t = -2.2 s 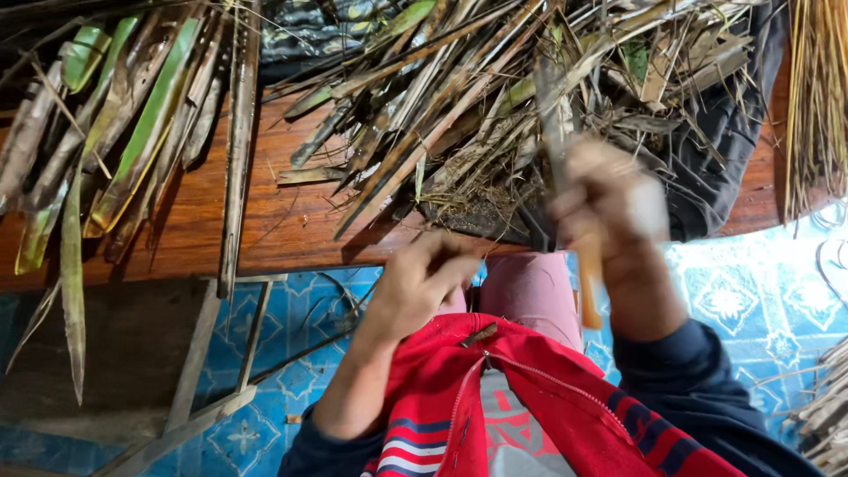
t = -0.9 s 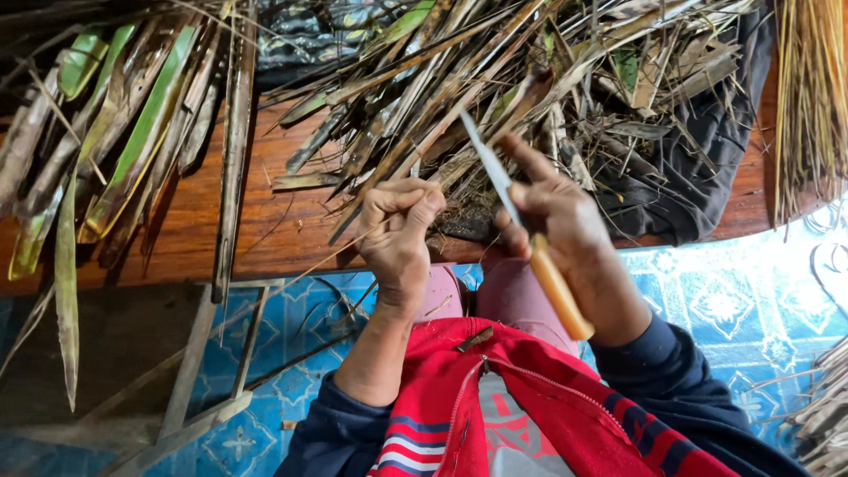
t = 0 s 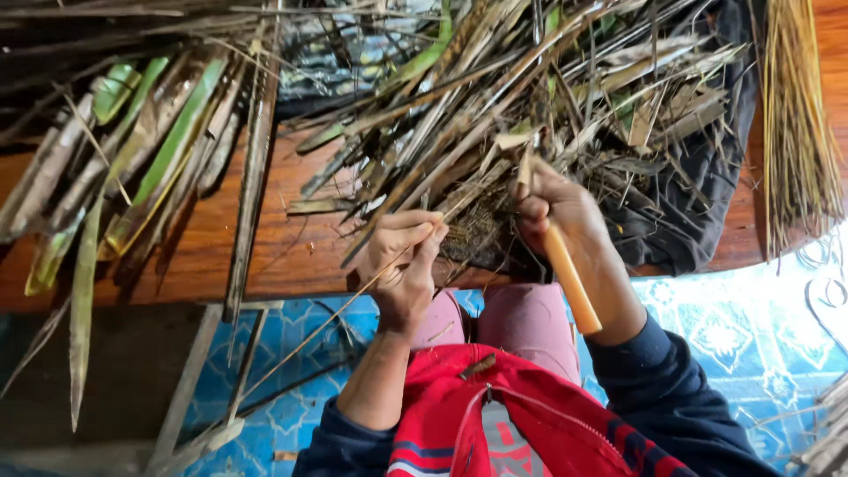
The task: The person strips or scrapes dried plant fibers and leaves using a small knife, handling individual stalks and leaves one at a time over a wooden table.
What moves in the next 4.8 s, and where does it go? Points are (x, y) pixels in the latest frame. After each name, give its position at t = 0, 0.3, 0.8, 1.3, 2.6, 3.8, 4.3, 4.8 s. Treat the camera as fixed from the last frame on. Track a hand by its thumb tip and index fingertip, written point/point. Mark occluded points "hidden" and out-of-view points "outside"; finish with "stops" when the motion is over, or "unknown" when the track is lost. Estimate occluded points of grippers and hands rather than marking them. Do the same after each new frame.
knife with orange handle: (549, 231) (549, 207) (533, 209) (544, 192) (526, 166) (554, 137) (553, 144) (553, 153)
thin palm leaf midrib: (392, 265) (411, 226) (444, 201) (435, 222) (453, 189) (375, 169) (407, 154) (446, 136)
left hand: (449, 222)/(435, 233) (416, 222)/(404, 229) (451, 218)/(444, 192) (441, 226)/(444, 213) (449, 201)/(452, 196) (429, 114)/(433, 122) unknown
right hand: (526, 178)/(524, 158) (538, 156)/(529, 133) (527, 166)/(520, 131) (535, 144)/(524, 123) (518, 119)/(502, 98) (557, 96)/(567, 100) unknown

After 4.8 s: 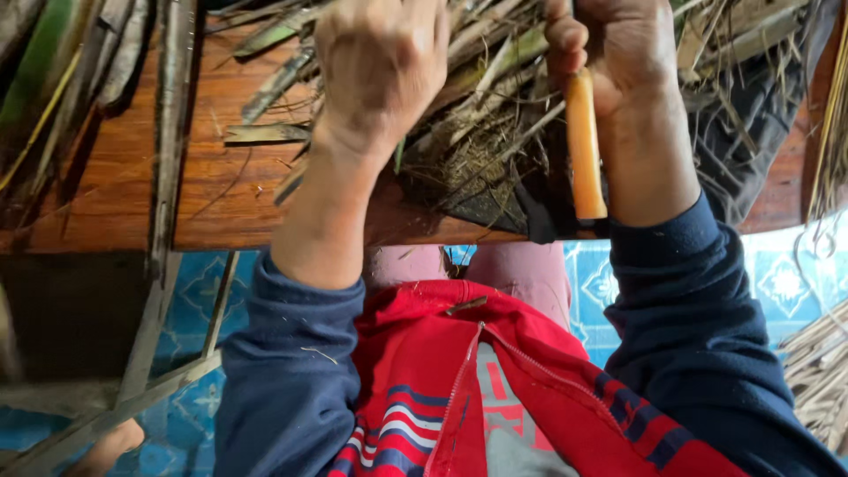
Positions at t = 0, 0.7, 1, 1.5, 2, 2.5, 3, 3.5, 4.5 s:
knife with orange handle: (578, 73) (508, 162) (496, 233) (593, 108) (510, 213) (523, 171) (530, 107) (493, 242) (551, 124)
thin palm leaf midrib: (431, 40) (422, 129) (438, 151) (425, 166) (434, 172) (440, 162) (447, 168) (436, 173) (445, 216)
left hand: outside/(425, 33) (405, 145)/(419, 136) (410, 167)/(420, 186) (416, 172)/(422, 171) (424, 178)/(428, 184) (439, 169)/(438, 168) (436, 176)/(444, 182) (430, 181)/(443, 191) (431, 233)/(442, 237)
right hand: (573, 0)/outside (480, 116)/(439, 71) (460, 178)/(431, 127) (592, 35)/(563, 5) (485, 161)/(464, 130) (494, 115)/(480, 92) (523, 34)/(516, 39) (449, 198)/(424, 148) (535, 52)/(523, 56)

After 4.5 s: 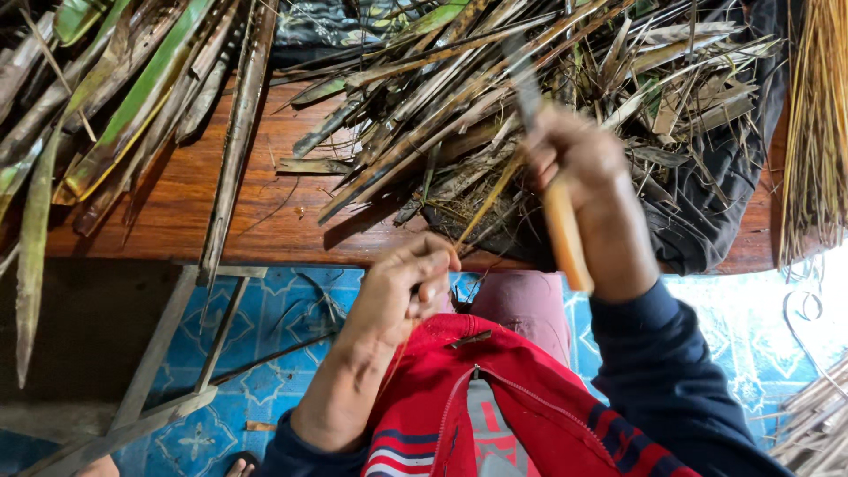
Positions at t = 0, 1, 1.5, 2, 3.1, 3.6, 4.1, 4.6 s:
knife with orange handle: (550, 172) (525, 247) (520, 263) (547, 212) (492, 291) (544, 229) (525, 172) (537, 165)
thin palm leaf midrib: (457, 245) (441, 218) (451, 223) (443, 223) (456, 218) (430, 236) (356, 207) (383, 210)
left hand: (445, 258)/(455, 262) (438, 227)/(447, 225) (436, 235)/(446, 228) (431, 233)/(435, 232) (427, 239)/(433, 241) (413, 247)/(419, 253) (340, 228)/(348, 218) (368, 228)/(382, 213)
right hand: (537, 115)/(527, 117) (504, 207)/(482, 166) (500, 217)/(482, 174) (534, 153)/(518, 125) (466, 247)/(450, 216) (536, 177)/(523, 149) (539, 119)/(555, 80) (548, 164)/(584, 103)

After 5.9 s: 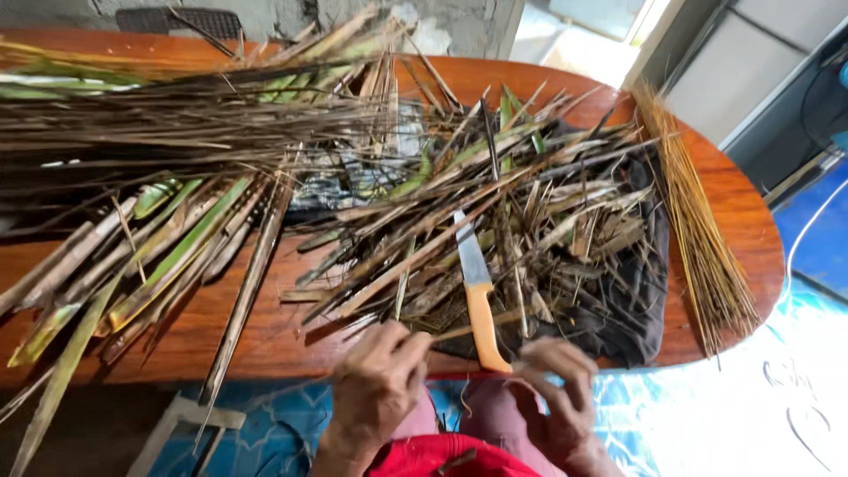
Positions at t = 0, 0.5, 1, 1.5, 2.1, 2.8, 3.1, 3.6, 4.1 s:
knife with orange handle: (477, 284) (477, 284) (477, 284) (477, 284) (478, 283) (513, 327) (535, 389) (554, 393) (556, 251)
thin palm leaf midrib: (444, 337) (589, 344) (709, 244) hidden hidden hidden hidden hidden hidden
long brown palm leaf: (262, 258) (262, 258) (262, 258) (262, 258) (273, 257) (273, 297) (282, 307) (249, 319) (553, 250)
left hand: (422, 345)/(424, 350) (481, 350)/(493, 330) (510, 389)/outside (400, 344)/(409, 345) (260, 303)/(254, 291) (263, 373)/(257, 343) (275, 386)/(280, 349) (256, 358)/(237, 337) (603, 262)/(594, 258)
right hand: (514, 388)/(514, 363) (604, 356)/(591, 343) (713, 255)/(715, 245) (544, 312)/(544, 290) (469, 314)/(490, 260) (552, 341)/(515, 309) (549, 402)/(512, 351) (566, 422)/(530, 343) (563, 270)/(574, 249)

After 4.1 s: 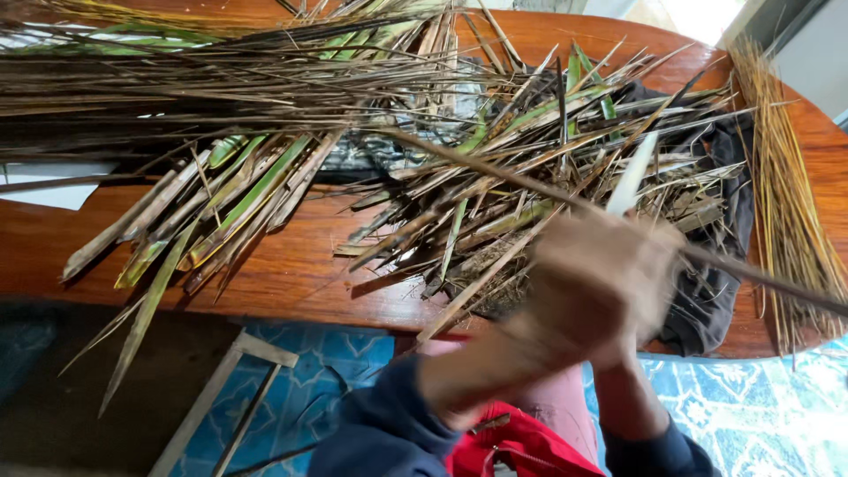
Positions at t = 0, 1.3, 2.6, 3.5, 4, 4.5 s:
knife with orange handle: (613, 219) (699, 302) (708, 370) (679, 279) (610, 240) (588, 237)
long brown palm leaf: (610, 219) (650, 293) (698, 368) (642, 269) (559, 201) (518, 142)
pile of leaf scraps: (537, 179) (537, 179) (551, 206) (545, 174) stops
left hand: (666, 238)/(657, 233) (485, 294)/(467, 236) (505, 224)/(519, 185) (534, 331)/(526, 282) (462, 320)/(466, 343) (499, 204)/(513, 206)
right hand: (619, 242)/(634, 221) (727, 274)/(714, 249) (711, 356)/(708, 324) (685, 244)/(681, 216) (601, 215)/(589, 184) (583, 207)/(574, 172)

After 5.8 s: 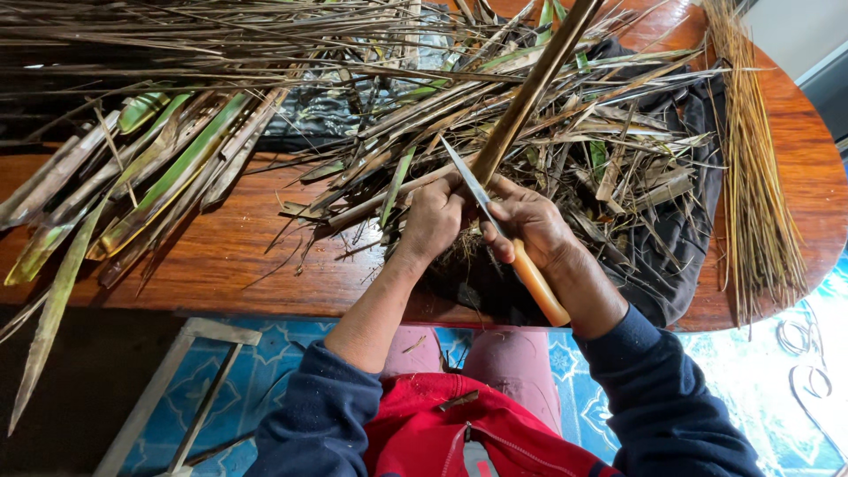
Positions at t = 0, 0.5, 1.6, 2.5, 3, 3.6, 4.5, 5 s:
knife with orange handle: (507, 236) (513, 244) (507, 241) (522, 228) (516, 223) (506, 238) (539, 210) (509, 218)
long brown palm leaf: (506, 130) (512, 118) (517, 118) (528, 116) (530, 120) (542, 113) (557, 110) (561, 113)
left hand: (465, 195)/(478, 190) (464, 187)/(474, 199) (464, 192)/(481, 185) (474, 190)/(482, 189) (475, 194)/(484, 194) (459, 194)/(461, 186) (445, 200)/(452, 194) (490, 188)/(474, 144)
right hand: (493, 209)/(474, 174) (498, 219)/(478, 177) (493, 213)/(482, 175) (514, 193)/(507, 160) (507, 190)/(503, 165) (490, 205)/(481, 172) (533, 174)/(537, 136) (502, 182)/(511, 153)

